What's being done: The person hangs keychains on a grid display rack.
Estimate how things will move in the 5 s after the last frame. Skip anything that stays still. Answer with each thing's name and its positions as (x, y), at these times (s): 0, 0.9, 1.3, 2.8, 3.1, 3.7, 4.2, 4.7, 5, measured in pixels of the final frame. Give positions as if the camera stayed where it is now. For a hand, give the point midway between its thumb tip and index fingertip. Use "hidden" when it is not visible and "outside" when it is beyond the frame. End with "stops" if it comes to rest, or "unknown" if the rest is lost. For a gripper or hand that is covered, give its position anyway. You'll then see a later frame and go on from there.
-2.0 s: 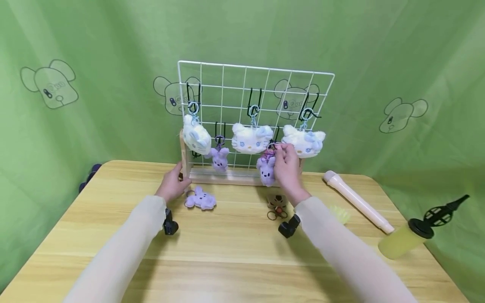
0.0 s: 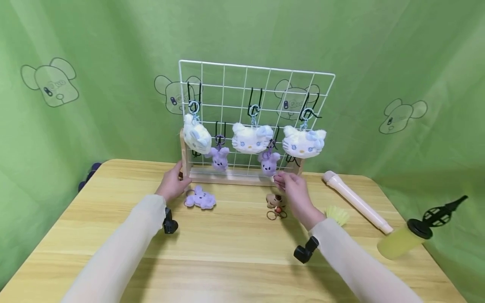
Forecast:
purple plush bunny keychain: (202, 199) (196, 199) (195, 201) (217, 211) (219, 210) (214, 207) (202, 190) (196, 186) (195, 181)
right hand: (291, 174) (209, 188) (204, 193) (215, 193) (218, 189) (218, 179) (211, 160) (209, 153) (211, 150)

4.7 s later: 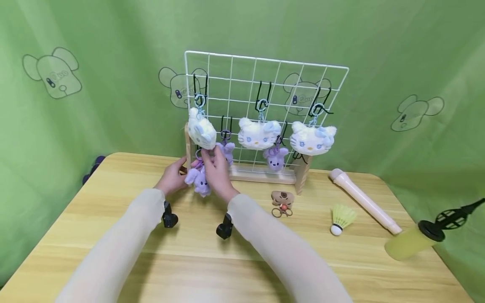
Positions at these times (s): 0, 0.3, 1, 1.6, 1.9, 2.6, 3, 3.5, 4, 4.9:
purple plush bunny keychain: (200, 182) (199, 176) (199, 168) (199, 169) (202, 168) stops
brown plush animal keychain: (283, 200) (283, 200) (283, 200) (283, 200) (283, 200) (283, 200) (283, 200) (281, 198) (280, 198) (277, 220)
right hand: (214, 148) (216, 146) (218, 142) (218, 147) (224, 152) (275, 190) (302, 211) (287, 210) (289, 213) (294, 218)

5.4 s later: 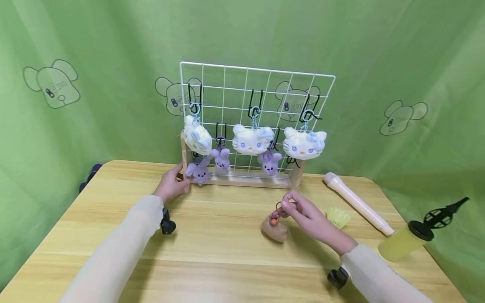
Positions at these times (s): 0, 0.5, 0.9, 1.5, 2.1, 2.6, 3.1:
brown plush animal keychain: (274, 228) (287, 223) (294, 211) (296, 192) (288, 185) (286, 181) (286, 181)
right hand: (294, 206) (302, 198) (310, 187) (316, 170) (309, 163) stops

